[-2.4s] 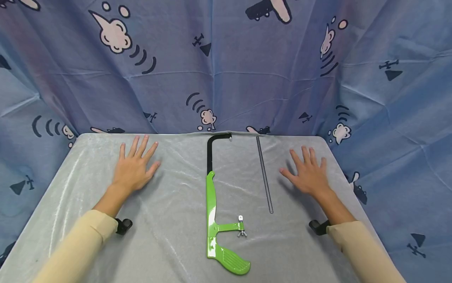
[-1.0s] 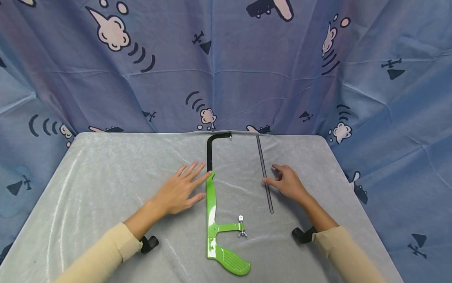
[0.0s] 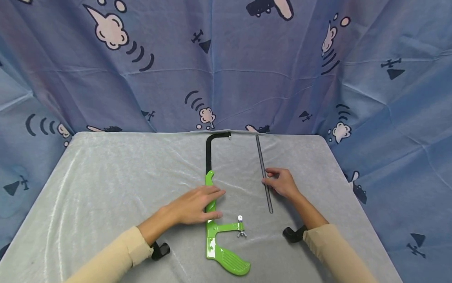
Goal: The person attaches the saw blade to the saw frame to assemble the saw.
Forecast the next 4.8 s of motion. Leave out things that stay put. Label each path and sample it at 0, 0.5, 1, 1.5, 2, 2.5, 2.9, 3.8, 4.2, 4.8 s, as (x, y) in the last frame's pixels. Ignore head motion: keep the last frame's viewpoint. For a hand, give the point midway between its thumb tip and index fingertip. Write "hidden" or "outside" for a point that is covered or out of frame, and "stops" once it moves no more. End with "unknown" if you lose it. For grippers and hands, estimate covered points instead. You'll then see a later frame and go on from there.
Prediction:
thin metal saw blade: (264, 175) (264, 174) (263, 174) (263, 174) (263, 174) (263, 174) (259, 174) (244, 175) (242, 175) (240, 176)
left hand: (231, 202) (237, 210) (239, 218) (238, 226) stops
right hand: (272, 175) (272, 175) (271, 174) (271, 174) (271, 174) (270, 173) (267, 174) (253, 175) (251, 177) (249, 179)

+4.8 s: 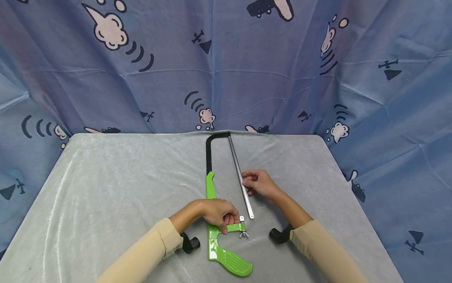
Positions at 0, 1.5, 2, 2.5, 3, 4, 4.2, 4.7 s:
right hand: (249, 179) (245, 180) (244, 180) (244, 179) (247, 182) (252, 205) (252, 208) (253, 218)

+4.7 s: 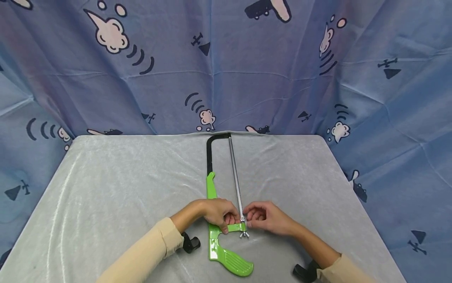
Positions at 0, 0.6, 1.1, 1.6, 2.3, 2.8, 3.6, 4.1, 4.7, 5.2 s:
right hand: (253, 218) (256, 225) (253, 229) (254, 232) stops

